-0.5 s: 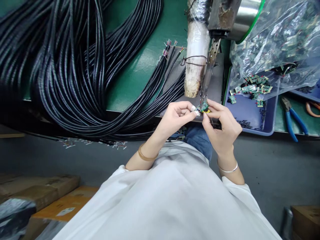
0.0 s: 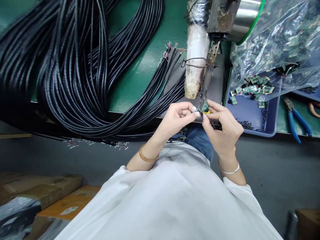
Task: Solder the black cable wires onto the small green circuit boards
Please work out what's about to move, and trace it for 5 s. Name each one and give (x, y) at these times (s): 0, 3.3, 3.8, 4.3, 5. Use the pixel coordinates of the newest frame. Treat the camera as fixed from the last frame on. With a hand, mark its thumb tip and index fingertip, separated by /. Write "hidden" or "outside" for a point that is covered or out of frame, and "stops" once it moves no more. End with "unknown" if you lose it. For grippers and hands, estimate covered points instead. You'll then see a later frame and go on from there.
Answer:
black cable with stripped wires: hidden hidden hidden (180, 100) (188, 122)
thin silver solder wire: hidden hidden (241, 85) (231, 88) (210, 94)
left hand: (203, 115)/(195, 116) (170, 109)/(164, 92) (159, 109)/(157, 96) (181, 100)/(180, 97) (203, 121)/(201, 120)

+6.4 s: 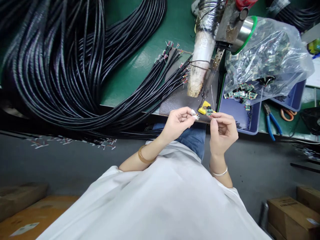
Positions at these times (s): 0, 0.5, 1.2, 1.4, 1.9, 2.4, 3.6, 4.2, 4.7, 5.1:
small green circuit board: (210, 112) (203, 108) (203, 108) (203, 107) (203, 107) (204, 107) (204, 107) (204, 117) (202, 114) (202, 114)
black cable with stripped wires: (185, 118) (186, 112) (186, 111) (186, 111) (185, 110) (186, 112) (186, 110) (185, 119) stops
left hand: (199, 118)/(195, 118) (202, 111)/(197, 114) (200, 110)/(198, 112) (199, 111)/(198, 113) (199, 111)/(197, 112) (199, 112)/(198, 113) (198, 111)/(197, 113) (198, 120)/(197, 118) (197, 116)/(194, 118) (196, 116)/(193, 119)
right hand: (212, 121)/(213, 121) (205, 117)/(204, 120) (203, 116)/(203, 118) (204, 115)/(203, 117) (203, 114)/(202, 117) (203, 113)/(203, 114) (203, 115)/(203, 118) (209, 116)/(211, 119) (200, 127)/(198, 116) (200, 127)/(196, 116)

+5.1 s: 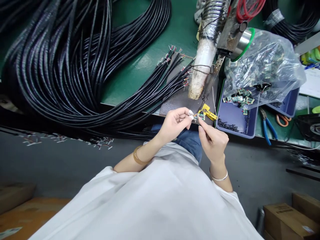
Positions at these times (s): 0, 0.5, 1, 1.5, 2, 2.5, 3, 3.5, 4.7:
small green circuit board: (202, 116) (201, 117) (203, 112) (204, 111) (203, 113) (203, 111) (206, 120) (200, 123) (202, 122)
black cable with stripped wires: (182, 119) (186, 121) (187, 115) (187, 113) (186, 116) (186, 114) (184, 120) (182, 125) (185, 126)
left hand: (195, 118)/(192, 120) (197, 120)/(196, 121) (197, 111)/(196, 116) (198, 110)/(197, 113) (197, 113)/(195, 117) (197, 111)/(196, 114) (197, 121)/(195, 123) (196, 126)/(195, 128) (198, 125)/(196, 129)
right hand: (199, 129)/(196, 118) (205, 120)/(206, 121) (204, 118)/(203, 120) (204, 117)/(204, 119) (203, 119)/(203, 120) (203, 118)/(203, 121) (216, 120)/(217, 121) (200, 124)/(198, 125) (201, 127)/(199, 128)

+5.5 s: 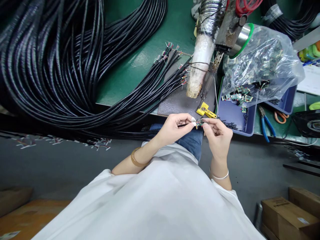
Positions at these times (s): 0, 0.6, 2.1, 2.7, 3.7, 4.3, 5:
small green circuit board: (201, 122) (200, 118) (203, 109) (203, 109) (203, 110) (200, 120) (203, 112)
black cable with stripped wires: (183, 124) (182, 118) (186, 108) (186, 108) (186, 109) (185, 119) (185, 114)
thin silver solder wire: (215, 92) (218, 98) (215, 88) stops
left hand: (196, 125)/(194, 127) (198, 120)/(192, 121) (200, 111)/(195, 114) (199, 111)/(194, 115) (197, 114)/(192, 116) (199, 123)/(193, 124) (197, 115)/(195, 119)
right hand: (203, 124)/(202, 122) (227, 124)/(232, 117) (205, 115)/(204, 119) (204, 115)/(204, 118) (203, 116)/(204, 120) (205, 121)/(203, 119) (208, 119)/(208, 119)

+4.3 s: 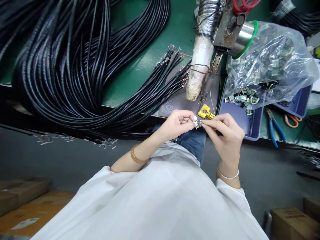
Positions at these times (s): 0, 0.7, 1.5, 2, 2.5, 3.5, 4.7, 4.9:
small green circuit board: (200, 123) (203, 115) (202, 114) (203, 119) (201, 121) (200, 124) (201, 119) (202, 116)
black cable with stripped wires: (185, 121) (185, 116) (185, 113) (182, 120) (183, 125) (185, 126) (184, 122) (184, 119)
left hand: (199, 126)/(193, 127) (197, 118)/(195, 122) (195, 115)/(193, 120) (195, 119)/(194, 121) (197, 125)/(197, 125) (198, 127)/(195, 130) (196, 121)/(194, 123) (195, 116)/(194, 119)

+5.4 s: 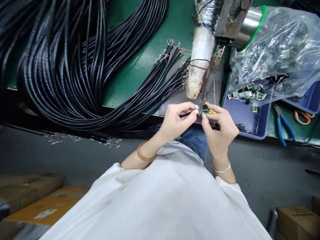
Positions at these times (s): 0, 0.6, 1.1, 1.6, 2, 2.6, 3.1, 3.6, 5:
small green circuit board: (205, 112) (204, 113) (203, 114) (204, 120) (206, 128) (203, 118) (203, 114) (204, 117) (207, 130)
black cable with stripped wires: (185, 115) (185, 115) (185, 116) (183, 121) (187, 130) (184, 121) (185, 112) (184, 116) (187, 124)
thin silver solder wire: (214, 91) (214, 91) (214, 91) (216, 100) (220, 91) (217, 90) (217, 90) (217, 90) (236, 110)
left hand: (197, 112)/(198, 115) (196, 113)/(197, 117) (196, 115)/(198, 117) (198, 120)/(195, 124) (198, 130)/(199, 132) (199, 119)/(199, 118) (200, 113)/(198, 115) (201, 117)/(200, 120) (200, 130)/(195, 131)
right hand: (204, 116)/(203, 118) (204, 119)/(203, 122) (202, 121)/(202, 124) (217, 122)/(217, 123) (210, 121)/(210, 124) (205, 122)/(205, 124) (205, 118)/(205, 121) (206, 122)/(206, 124) (248, 142)/(237, 144)

